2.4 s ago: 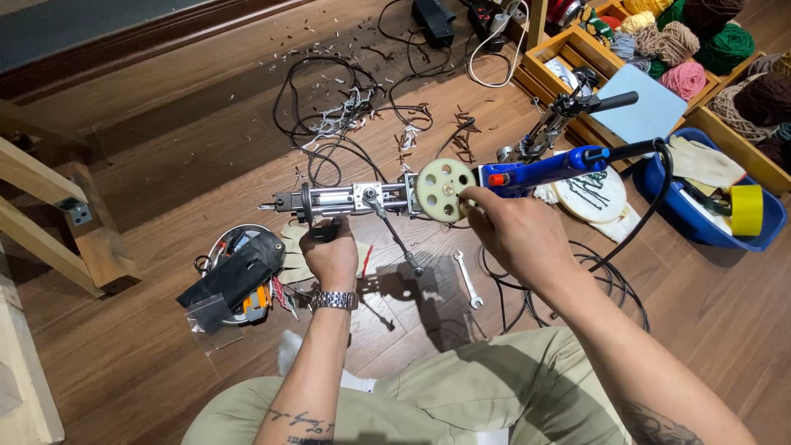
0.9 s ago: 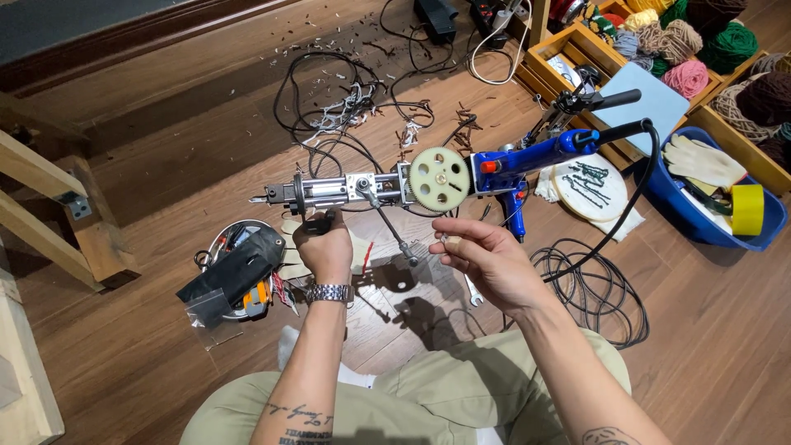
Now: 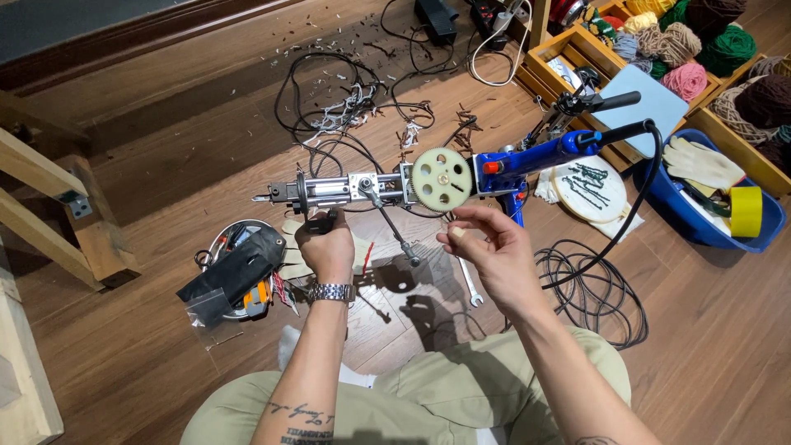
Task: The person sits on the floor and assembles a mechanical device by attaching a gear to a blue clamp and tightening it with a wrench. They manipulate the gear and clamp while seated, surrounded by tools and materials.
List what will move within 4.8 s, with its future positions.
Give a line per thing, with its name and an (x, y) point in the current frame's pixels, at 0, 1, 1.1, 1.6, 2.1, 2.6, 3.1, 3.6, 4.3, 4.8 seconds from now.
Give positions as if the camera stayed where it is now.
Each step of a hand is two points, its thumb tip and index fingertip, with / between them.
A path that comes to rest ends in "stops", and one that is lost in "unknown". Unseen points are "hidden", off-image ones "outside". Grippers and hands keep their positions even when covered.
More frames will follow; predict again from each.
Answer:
small square metal nut: (452, 226) (451, 232) (450, 235) (450, 253) (449, 253) (464, 215) (474, 197) (461, 189) stops
right hand: (452, 232)/(455, 209) (450, 240)/(448, 226) (450, 242)/(443, 231) (453, 253)/(442, 223) (451, 260)/(445, 226) (469, 231)/(469, 213) (476, 205)/(473, 191) (469, 203)/(462, 196) (473, 200)/(463, 187) (476, 200)/(474, 184)

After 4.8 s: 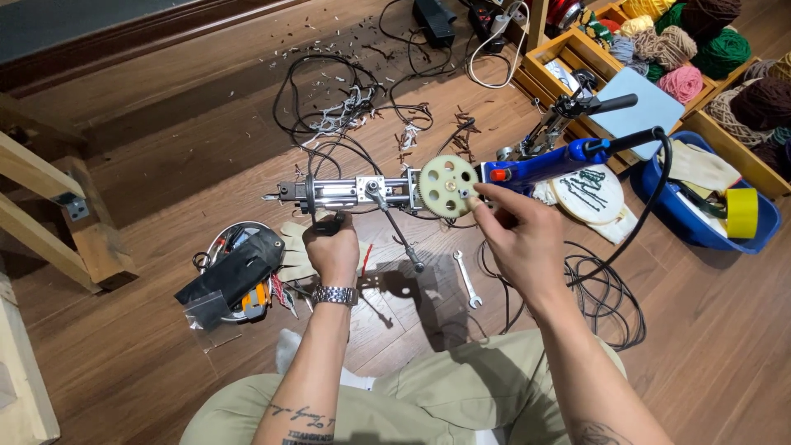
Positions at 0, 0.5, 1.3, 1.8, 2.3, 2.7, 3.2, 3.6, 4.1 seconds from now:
blue tufting gun with cream gear: (449, 187) (452, 188) (446, 213) (441, 230) (453, 228) (447, 228) (447, 229) (448, 235) (448, 237)
small square metal nut: (463, 193) (470, 196) (460, 219) (454, 236) (464, 232) (459, 232) (458, 233) (460, 238) (458, 242)
left hand: (349, 220)/(341, 226) (354, 221)/(351, 226) (354, 252)/(352, 256) (360, 266)/(356, 270) (379, 289)/(346, 278) (405, 295)/(414, 276) (435, 285)/(429, 274) (431, 311)/(435, 293) (451, 290)/(448, 275)
right hand: (474, 203)/(472, 186) (505, 213)/(503, 205) (515, 221)/(521, 174) (483, 208)/(492, 205) (481, 202)/(491, 209) (479, 196)/(488, 208) (478, 203)/(486, 212) (479, 207)/(486, 216) (476, 210)/(483, 220)

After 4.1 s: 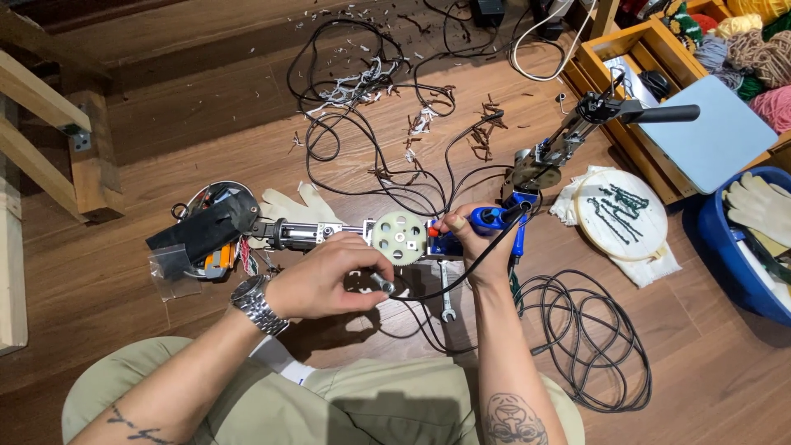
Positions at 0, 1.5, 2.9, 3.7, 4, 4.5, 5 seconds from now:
blue tufting gun with cream gear: (399, 239) (421, 232) (428, 229) stops
left hand: (387, 298)/(391, 281) (419, 237)/(436, 228) (428, 237)/(441, 232) (428, 236)/(438, 233) (437, 242)/(442, 235) (441, 243)/(441, 241) (442, 239)/(449, 233)
right hand: (440, 214)/(449, 227) (467, 199)/(472, 216) (476, 192)/(477, 213) stops

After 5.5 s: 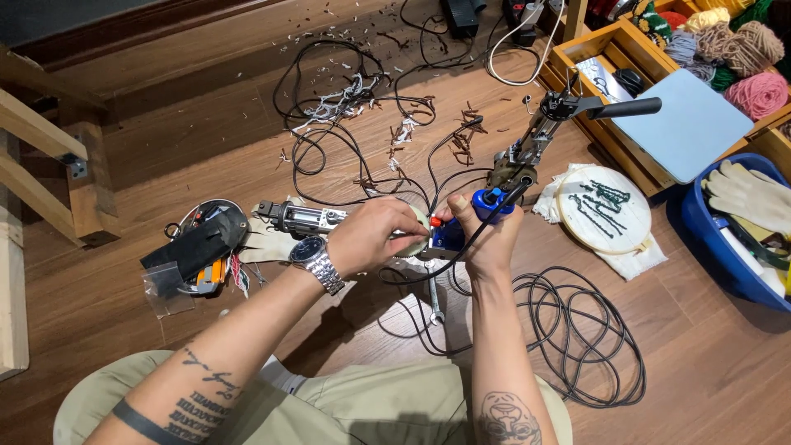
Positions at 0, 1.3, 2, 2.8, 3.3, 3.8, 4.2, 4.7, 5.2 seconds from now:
right hand: (437, 192)/(446, 210) (446, 192)/(451, 211) (451, 189)/(454, 213) (453, 190)/(455, 209) (449, 192)/(453, 212) (445, 193)/(451, 213) (443, 194)/(451, 213) (444, 194)/(450, 213) (455, 192)/(457, 209)

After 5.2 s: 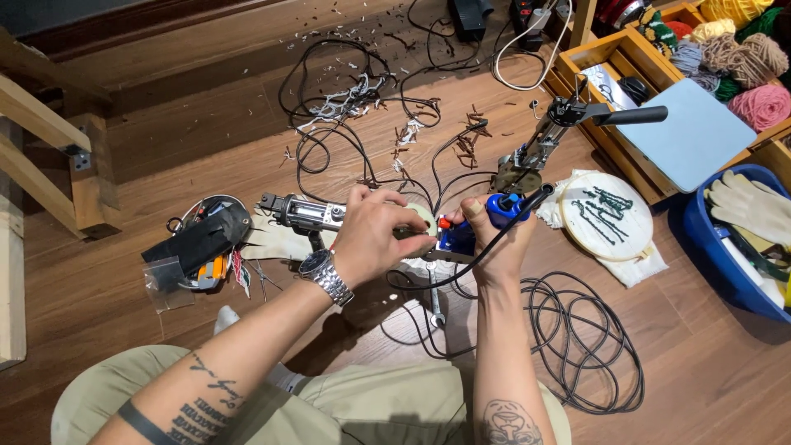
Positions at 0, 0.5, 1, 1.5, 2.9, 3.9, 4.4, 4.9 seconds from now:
blue tufting gun with cream gear: (412, 231) (410, 230) (410, 230) (410, 231) (405, 220) (338, 232) (322, 256) (326, 268)
left hand: (428, 238)/(424, 232) (429, 242)/(424, 232) (429, 242)/(424, 233) (430, 246)/(423, 234) (324, 234)/(333, 250) (287, 208)/(328, 198) (285, 207)/(318, 211) (285, 212)/(327, 220)
right hand: (461, 194)/(463, 211) (459, 194)/(463, 212) (461, 191)/(462, 212) (457, 196)/(459, 213) (501, 170)/(480, 199) (399, 236)/(408, 233) (425, 280)/(436, 272) (423, 301)/(431, 287)

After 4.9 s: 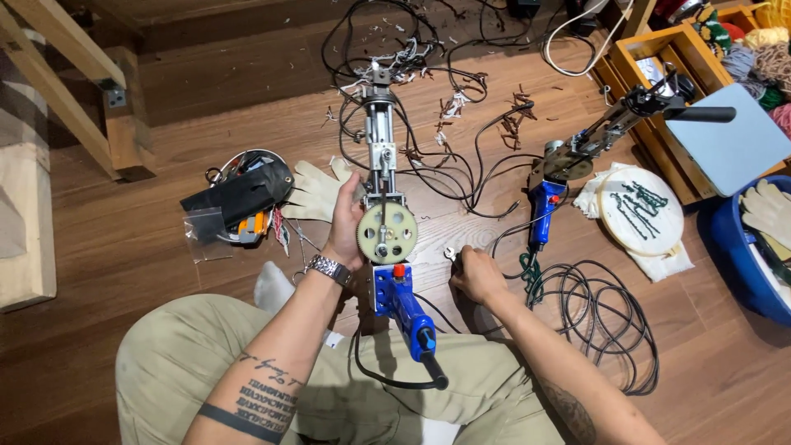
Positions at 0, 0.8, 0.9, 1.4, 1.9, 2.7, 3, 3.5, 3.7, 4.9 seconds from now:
blue tufting gun with cream gear: (387, 234) (398, 245) (400, 246) (403, 253) (407, 264) (403, 259) (396, 240) (401, 251) (404, 255) (386, 224)
silver open-end wrench: (460, 268) (425, 248) (421, 242) (410, 244) (404, 249) (410, 247) (417, 260) (427, 247) (415, 244) (418, 244)
left hand: (353, 172)/(391, 186) (386, 184)/(417, 206) (388, 188)/(418, 215) (391, 199)/(419, 228) (408, 197)/(433, 226) (398, 202)/(420, 236) (380, 181)/(415, 204) (388, 191)/(424, 221) (390, 190)/(422, 221) (348, 175)/(397, 194)
right hand: (457, 277)/(465, 264) (421, 251)/(407, 248) (412, 249)/(400, 247) (405, 250)/(397, 252) (398, 259)/(401, 258) (402, 253)/(406, 261) (410, 260)/(403, 255) (421, 255)/(410, 249) (412, 256)/(406, 253) (416, 245)/(406, 235)

